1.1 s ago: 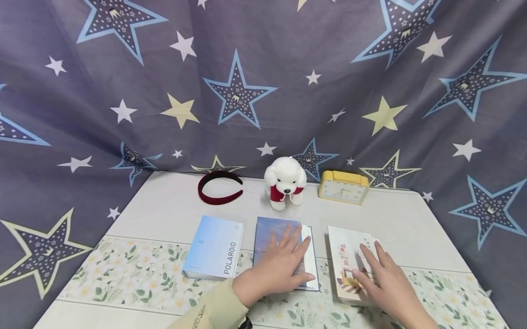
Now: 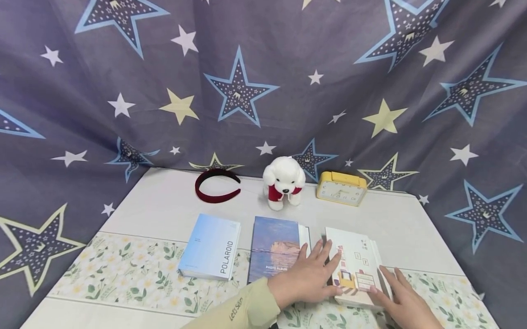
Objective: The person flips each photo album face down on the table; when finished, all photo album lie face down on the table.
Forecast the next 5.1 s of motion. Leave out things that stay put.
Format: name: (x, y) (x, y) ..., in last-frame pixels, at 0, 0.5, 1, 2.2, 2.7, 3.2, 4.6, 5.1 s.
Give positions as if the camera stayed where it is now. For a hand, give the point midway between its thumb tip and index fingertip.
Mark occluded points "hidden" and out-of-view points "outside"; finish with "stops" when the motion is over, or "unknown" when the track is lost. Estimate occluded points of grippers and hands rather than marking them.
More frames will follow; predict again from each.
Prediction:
right hand: (367, 276) (362, 273) (378, 257) (391, 251) (368, 256) (352, 255) (367, 264) (378, 267)

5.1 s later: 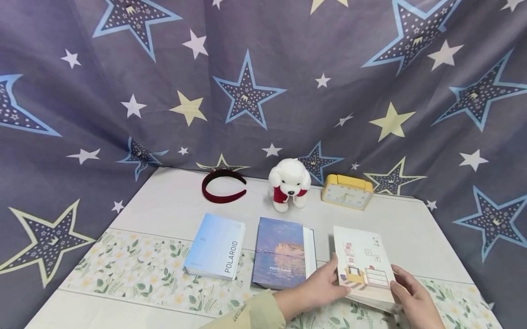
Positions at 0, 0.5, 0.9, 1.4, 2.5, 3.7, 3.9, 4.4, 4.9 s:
left hand: (337, 268) (339, 272) (343, 278) (343, 288) (290, 257) (278, 255) (277, 255) (271, 250) (267, 247)
right hand: (383, 271) (382, 270) (382, 270) (373, 268) (324, 257) (300, 264) (299, 262) (302, 253) (310, 248)

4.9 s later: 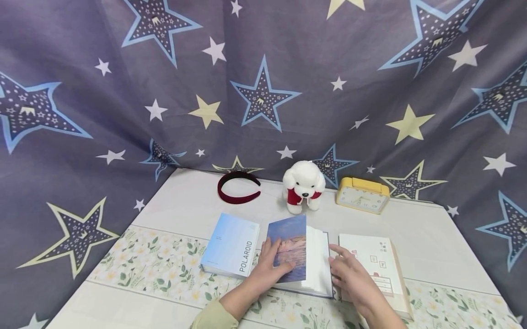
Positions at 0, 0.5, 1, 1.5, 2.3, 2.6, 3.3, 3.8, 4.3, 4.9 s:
purple seascape photo album: (298, 256) (299, 254) (297, 250) (293, 246) (288, 242) (284, 241) (279, 244) (282, 243) (291, 245) (298, 253)
left hand: (281, 248) (281, 247) (289, 245) (292, 240) (291, 238) (284, 238) (262, 229) (259, 229) (262, 236) (272, 249)
right hand: (324, 250) (331, 248) (332, 243) (318, 243) (297, 247) (287, 253) (291, 259) (295, 259) (307, 261) (314, 265)

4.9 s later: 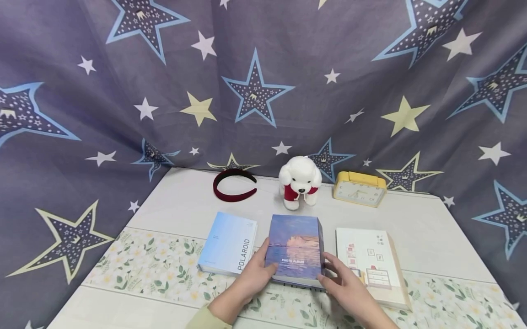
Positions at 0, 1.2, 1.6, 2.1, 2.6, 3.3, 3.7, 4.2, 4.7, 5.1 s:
left hand: (269, 247) (266, 252) (256, 243) (229, 230) (210, 230) (213, 234) (215, 237) stops
right hand: (312, 262) (301, 264) (288, 263) (274, 260) (259, 258) (241, 260) (235, 264) (236, 259) (243, 251) (242, 253)

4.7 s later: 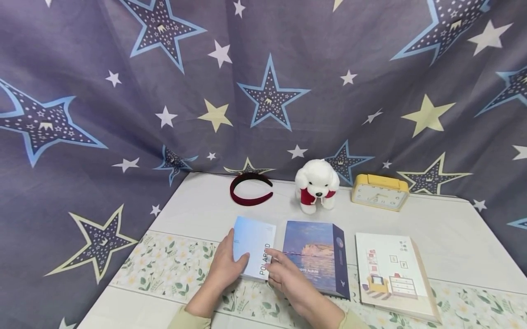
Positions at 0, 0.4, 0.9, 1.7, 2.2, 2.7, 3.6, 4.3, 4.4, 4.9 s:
light blue Polaroid photo album: (253, 248) (253, 248) (253, 248) (253, 248) (252, 247) (249, 247) (248, 240) (244, 243) stops
left hand: (235, 241) (234, 240) (235, 240) (234, 240) (232, 239) (231, 239) (246, 238) (232, 235) (231, 234) (221, 230)
right hand: (260, 255) (259, 257) (269, 251) (266, 250) (265, 249) (266, 248) (264, 243) (249, 258) (249, 258) (254, 257)

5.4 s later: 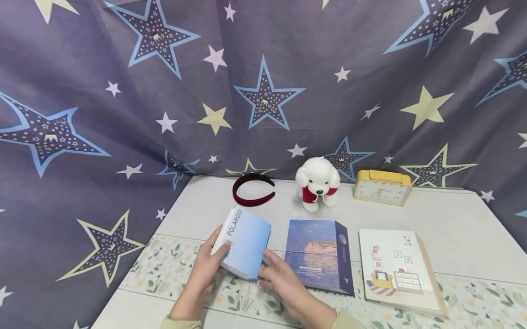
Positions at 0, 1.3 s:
left hand: (222, 232) (223, 248)

